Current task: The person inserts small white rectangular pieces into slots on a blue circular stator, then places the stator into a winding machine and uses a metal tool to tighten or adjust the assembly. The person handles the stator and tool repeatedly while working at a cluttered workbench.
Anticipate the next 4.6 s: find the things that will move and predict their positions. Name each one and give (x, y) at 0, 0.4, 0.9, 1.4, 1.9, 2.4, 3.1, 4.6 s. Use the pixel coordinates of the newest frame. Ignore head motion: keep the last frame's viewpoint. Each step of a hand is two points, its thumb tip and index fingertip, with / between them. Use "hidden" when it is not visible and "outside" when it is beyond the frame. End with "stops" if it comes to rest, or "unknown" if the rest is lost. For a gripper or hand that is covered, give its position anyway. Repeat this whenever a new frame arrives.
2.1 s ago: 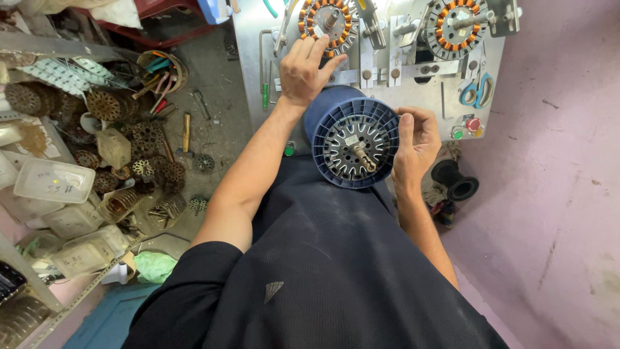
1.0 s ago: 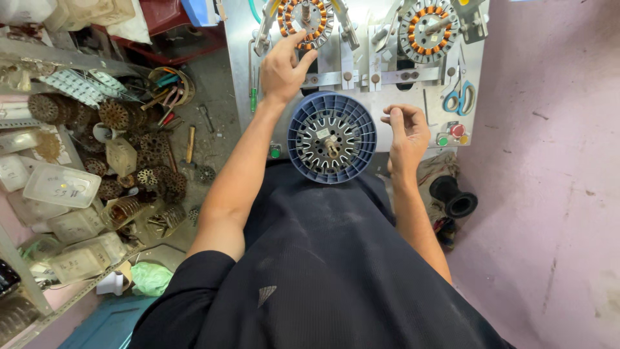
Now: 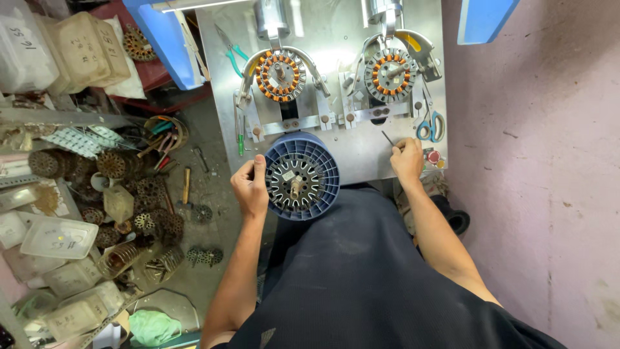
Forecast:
blue plastic spool: (299, 176) (308, 180) (281, 197) stops
grey stator with white slot inserts: (294, 183) (301, 184) (295, 191) (295, 191) (295, 191) (295, 191) (295, 191) (273, 257)
copper-wound stator: (390, 76) (390, 76) (390, 76) (390, 76) (390, 76) (390, 76) (390, 76) (306, 198)
metal hex key: (390, 142) (400, 128) (403, 111) (404, 115) (408, 105) (411, 101) (394, 144) (394, 144)
left hand: (260, 155)/(258, 177) (266, 155)/(263, 176) (249, 204)/(257, 199) (393, 110)/(392, 106) (382, 102)/(379, 98) (383, 101)/(380, 96) (400, 208)/(398, 193) (255, 325)/(246, 285)
right hand: (394, 148)/(399, 148) (401, 134)/(403, 132) (404, 118)/(399, 111) (409, 116)/(402, 110) (416, 104)/(407, 103) (417, 105)/(413, 100) (406, 119)/(413, 111) (309, 208)/(312, 195)

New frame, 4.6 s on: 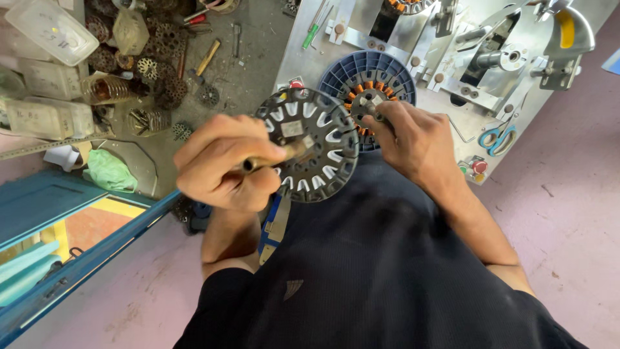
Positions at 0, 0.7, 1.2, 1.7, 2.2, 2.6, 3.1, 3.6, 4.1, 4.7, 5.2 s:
grey stator with white slot inserts: (305, 145) (486, 153) (466, 161) (454, 140) (457, 135) (456, 134) (459, 133) (480, 104) (483, 71) (473, 57) (464, 55)
copper-wound stator: (371, 109) (323, 99) stops
left hand: (278, 183)/(277, 143) (537, 147)/(532, 122) (509, 134)/(519, 135) (481, 88)/(492, 95) (479, 86)/(489, 94) (485, 81)/(495, 91) (492, 92)/(497, 96) (502, 137)/(517, 123) (470, 87)/(477, 48) (477, 50)/(452, 48) (468, 53)/(450, 55)
right hand: (364, 123)/(380, 108) (506, 146)/(431, 134) (474, 148)/(413, 177) (495, 158)/(436, 153) (459, 183)/(460, 145) (453, 175)/(456, 144) (456, 170)/(455, 149) (502, 130)/(500, 109) (515, 74)/(522, 50) (515, 41)/(520, 19) (504, 33)/(518, 19)

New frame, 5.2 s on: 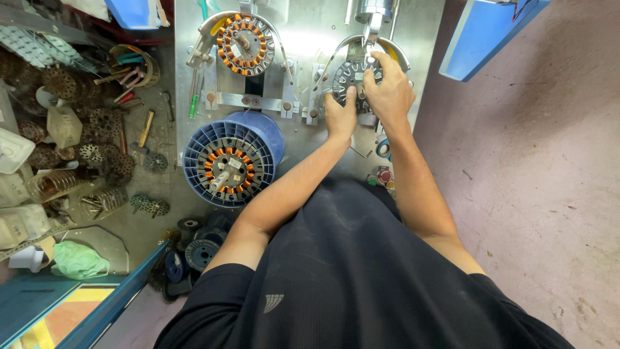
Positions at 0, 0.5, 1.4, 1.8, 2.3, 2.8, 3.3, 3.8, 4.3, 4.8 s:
metal hex key: (358, 151) (358, 151) (358, 151) (358, 151) (358, 151) (346, 152) (355, 131) (364, 127) (371, 121) (375, 118)
left hand: (353, 89)/(343, 91) (355, 90)/(342, 91) (353, 89)/(335, 72) (353, 89)/(335, 69) (355, 87)/(336, 69) (352, 86)/(332, 70) (357, 116)/(361, 113) (355, 110)/(355, 103) (358, 109)/(356, 101) (361, 111)/(360, 101)
right hand: (369, 72)/(378, 58) (371, 72)/(382, 61) (367, 74)/(374, 56) (369, 74)/(376, 55) (368, 73)/(374, 51) (349, 158)/(356, 151) (358, 135)/(358, 137) (361, 144)/(366, 138) (368, 139)/(372, 132) (374, 133)/(377, 128)

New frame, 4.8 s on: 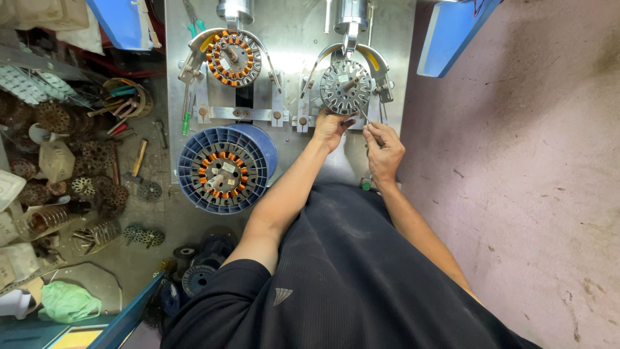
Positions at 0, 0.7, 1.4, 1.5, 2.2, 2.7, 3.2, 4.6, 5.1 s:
grey stator with white slot inserts: (346, 87) (344, 87) (350, 85) (349, 85) (350, 82) (353, 79) (360, 75) stops
metal hex key: (365, 116) (371, 115) (375, 115) (375, 115) (376, 109) (379, 108) (381, 104) (362, 133) (362, 132)
left hand: (350, 113)/(348, 104) (338, 115)/(320, 99) (372, 104)/(341, 61) (372, 104)/(341, 60) (370, 100)/(337, 60) (368, 102)/(336, 62) (343, 176)/(331, 128) (295, 163)/(295, 159) (349, 135)/(348, 124)
right hand: (365, 130)/(368, 125) (378, 119)/(377, 115) (384, 109)/(378, 112) (384, 108)/(379, 113) (386, 100)/(378, 111) (386, 99)/(382, 110) (389, 101)/(383, 111) (378, 135)/(371, 144) (376, 133)/(369, 141)

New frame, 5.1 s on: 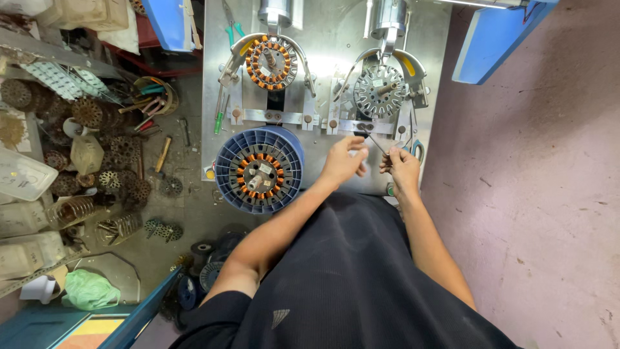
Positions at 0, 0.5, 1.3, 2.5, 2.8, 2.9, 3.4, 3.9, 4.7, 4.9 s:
metal hex key: (379, 145) (378, 141) (371, 138) (374, 135) (371, 162) stops
left hand: (366, 149)/(365, 138) (371, 115)/(374, 112) (365, 112)/(370, 111) (376, 118)/(354, 99) (392, 120)/(350, 87) (391, 120)/(351, 86) (388, 120)/(349, 85) (387, 120)/(348, 86) (391, 112)/(350, 79) (392, 110)/(349, 78)
right hand: (393, 146)/(386, 155) (384, 138)/(380, 143) (374, 138)/(371, 142) (379, 141)/(376, 146) (379, 167)/(379, 171) (378, 169)/(379, 171) (394, 189)/(401, 179) (389, 190)/(407, 178) (397, 184)/(402, 184) (397, 183)/(401, 184)

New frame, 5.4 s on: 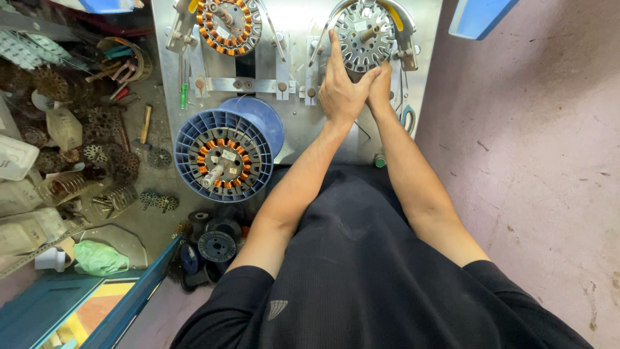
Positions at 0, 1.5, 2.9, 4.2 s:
grey stator with white slot inserts: (363, 37) (360, 39) (360, 37) (371, 19)
left hand: (379, 70)/(327, 31) (379, 68)/(326, 28) (378, 69)/(326, 31) (397, 42)/(337, 14)
right hand: (362, 60)/(365, 49) (354, 68)/(358, 53) (382, 162)/(394, 142) outside

